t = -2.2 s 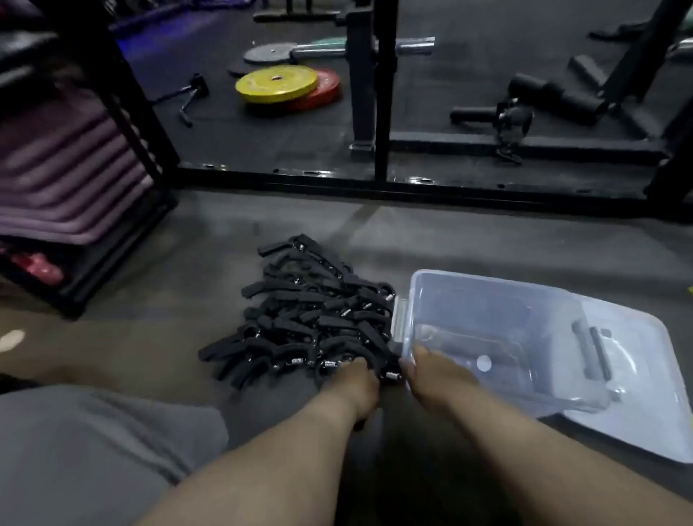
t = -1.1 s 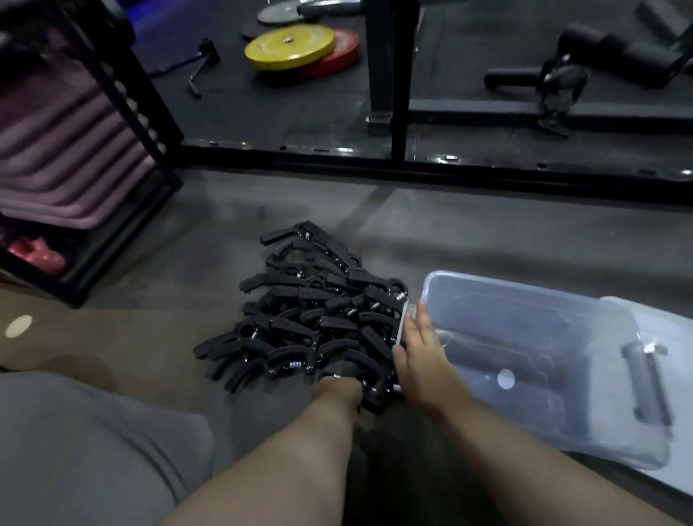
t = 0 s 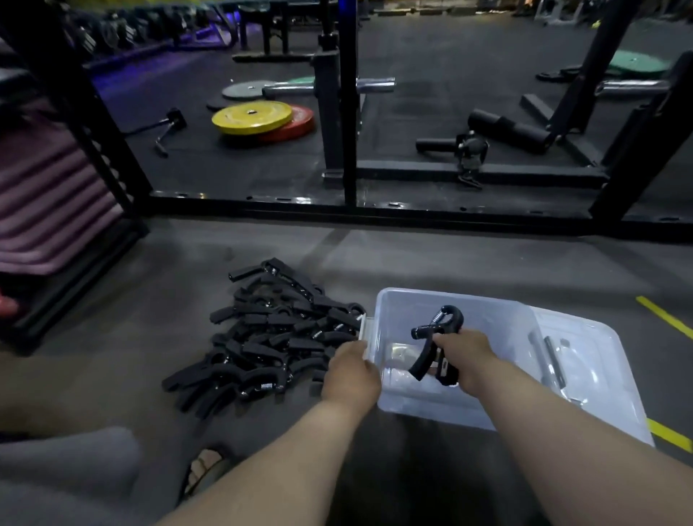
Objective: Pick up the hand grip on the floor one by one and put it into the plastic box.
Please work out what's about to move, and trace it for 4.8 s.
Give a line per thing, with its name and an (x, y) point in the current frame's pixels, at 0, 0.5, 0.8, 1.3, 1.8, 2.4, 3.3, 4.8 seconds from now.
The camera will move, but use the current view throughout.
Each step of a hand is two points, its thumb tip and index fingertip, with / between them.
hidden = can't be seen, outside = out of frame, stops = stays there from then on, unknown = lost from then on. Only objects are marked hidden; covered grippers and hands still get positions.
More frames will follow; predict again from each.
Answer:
black hand grip: (437, 343) (411, 364) (407, 362) stops
black hand grip: hidden (334, 359) (334, 359) (331, 379) (342, 376) (319, 355) (450, 340) (451, 370)
left hand: (365, 364)/(374, 348) (375, 332)/(370, 312) (376, 332)/(371, 313) (317, 380)/(309, 368) (331, 390)/(330, 354) (306, 347)/(304, 354) (384, 331)/(383, 311) (348, 334)/(344, 318)
right hand: (437, 347)/(436, 343) (410, 367)/(410, 364) (410, 349)/(417, 352) (358, 340)/(366, 311) (358, 339)/(365, 310) (366, 331)/(365, 310) (458, 345)/(457, 340) (370, 306)/(378, 289)

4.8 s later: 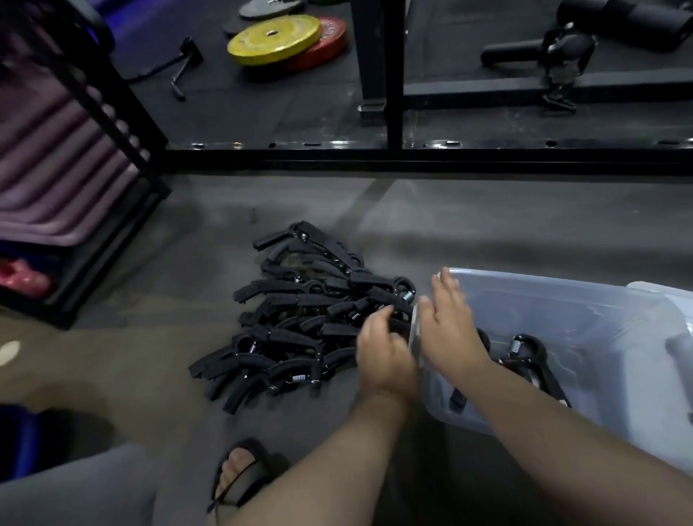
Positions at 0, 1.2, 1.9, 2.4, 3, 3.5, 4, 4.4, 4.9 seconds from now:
black hand grip: (352, 349) (347, 326) (469, 303) (492, 362) (468, 362) (469, 361) (478, 360) stops
left hand: (395, 335)/(389, 308) (336, 329)/(333, 321) (448, 316)/(456, 320) (441, 345)/(444, 308) (440, 355)/(444, 311) (439, 355)/(444, 313) (428, 339)/(422, 305) (362, 318)/(353, 293) (395, 316)/(391, 292)
right hand: (426, 297)/(435, 271) (414, 324)/(429, 280) (471, 333)/(467, 324) (520, 377)/(514, 381) (488, 384)/(496, 364) (486, 384)/(492, 364) (438, 288)/(440, 265) (416, 321)/(420, 280) (415, 321)/(417, 280)

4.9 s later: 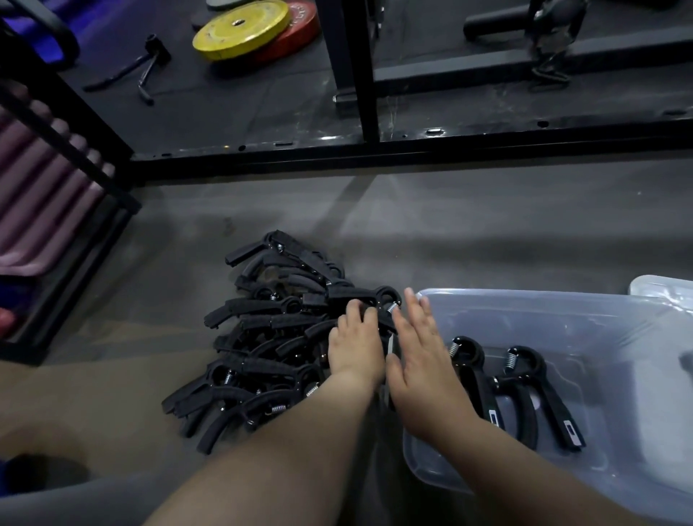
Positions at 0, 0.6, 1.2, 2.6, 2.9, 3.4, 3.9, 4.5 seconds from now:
black hand grip: (381, 331) (377, 341) (362, 360) (553, 401) (537, 393) (521, 390) (529, 397) (529, 397)
left hand: (377, 335)/(371, 308) (359, 354)/(368, 305) (362, 386)/(332, 348) (421, 375)/(409, 323) (421, 379)/(407, 319) (420, 380)/(408, 320) (425, 384)/(409, 320) (291, 361)/(276, 331)
right hand: (393, 350)/(393, 301) (395, 349)/(394, 302) (392, 341)/(396, 300) (565, 396)/(567, 412) (560, 398)/(561, 398) (538, 396)/(539, 378) (513, 334)/(514, 334) (388, 352)/(391, 309)

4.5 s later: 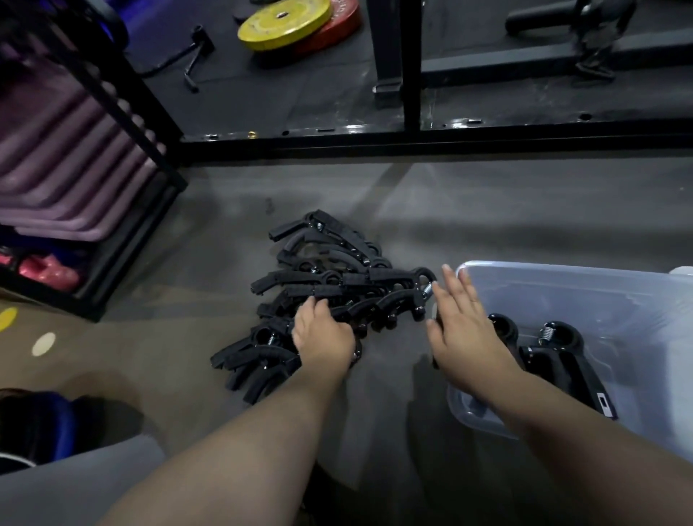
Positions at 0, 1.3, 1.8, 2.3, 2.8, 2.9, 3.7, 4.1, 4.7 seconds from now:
black hand grip: hidden (321, 318) (330, 311) (328, 304) (329, 282) (330, 270) (592, 280) (660, 348) (636, 367)
left hand: (335, 323)/(321, 297) (342, 343)/(334, 320) (355, 310)/(357, 318) (335, 297)/(328, 309) (312, 272)/(312, 280) (302, 263)/(306, 271) (503, 290)/(522, 313) (478, 342)/(464, 290) (483, 348)/(462, 303)
right hand: (432, 315)/(435, 277) (432, 316)/(427, 284) (431, 317)/(426, 287) (432, 316)/(427, 287) (432, 318)/(431, 285) (428, 321)/(431, 284) (537, 290)/(531, 302) (626, 361)/(641, 379) (620, 374)/(618, 389)

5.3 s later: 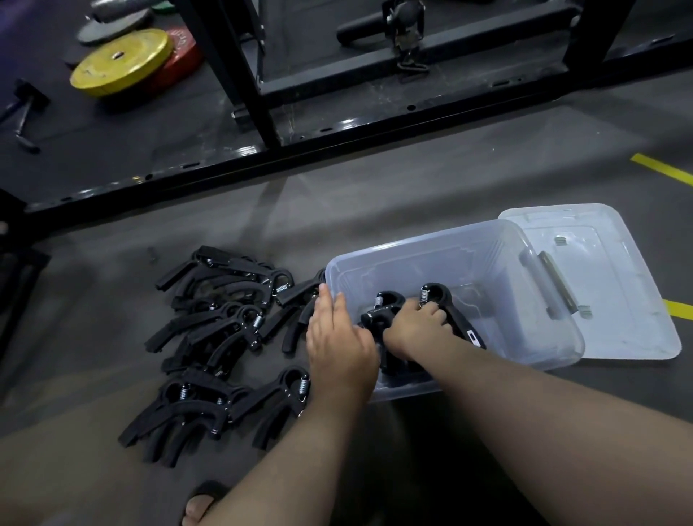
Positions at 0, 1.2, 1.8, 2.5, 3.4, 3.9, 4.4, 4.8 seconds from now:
black hand grip: (230, 336) (230, 336) (230, 336) (230, 336) (230, 336) (233, 332) (245, 354) (251, 347)
left hand: (353, 327)/(337, 292) (354, 328)/(339, 293) (355, 328)/(339, 293) (355, 327)/(340, 292) (225, 335)/(210, 313) (242, 345)/(219, 315) (264, 361)/(229, 358) (261, 343)/(242, 342)
right hand: (388, 330)/(417, 303) (399, 341)/(412, 314) (411, 348)/(410, 313) (374, 285)/(377, 263) (312, 316)/(307, 275) (310, 316)/(305, 279) stops

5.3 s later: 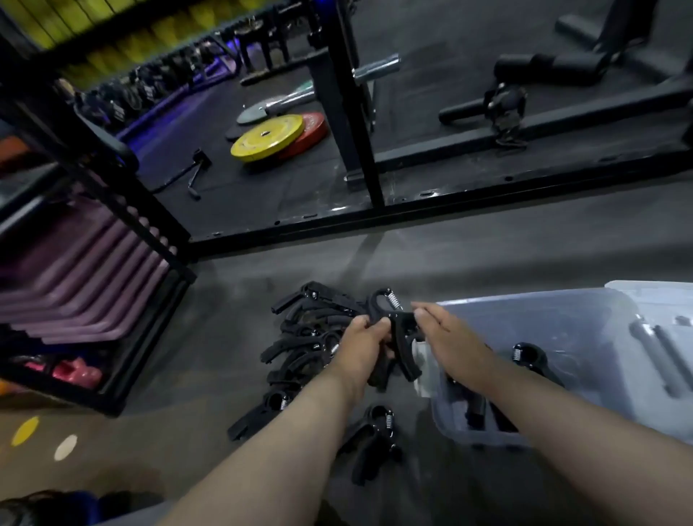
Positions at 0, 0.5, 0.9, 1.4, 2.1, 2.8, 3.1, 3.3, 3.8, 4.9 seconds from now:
black hand grip: (392, 336) (540, 334) (554, 371) (540, 382) stops
left hand: (389, 319)/(392, 325) (442, 351)/(440, 331) (460, 378)/(440, 344) (456, 377)/(441, 346) (455, 379)/(442, 350) (455, 379)/(443, 351) (456, 379)/(443, 351) (456, 378)/(443, 351) (456, 380)/(444, 353) (457, 386)/(450, 364)
right hand: (414, 308)/(402, 313) (531, 339)/(525, 334) (564, 373)/(560, 369) (558, 382)/(545, 378) (555, 383)/(546, 366) (566, 390)/(564, 374) (562, 387)/(562, 377) (558, 384)/(559, 375) (557, 393)/(563, 374) (553, 397)/(566, 378)

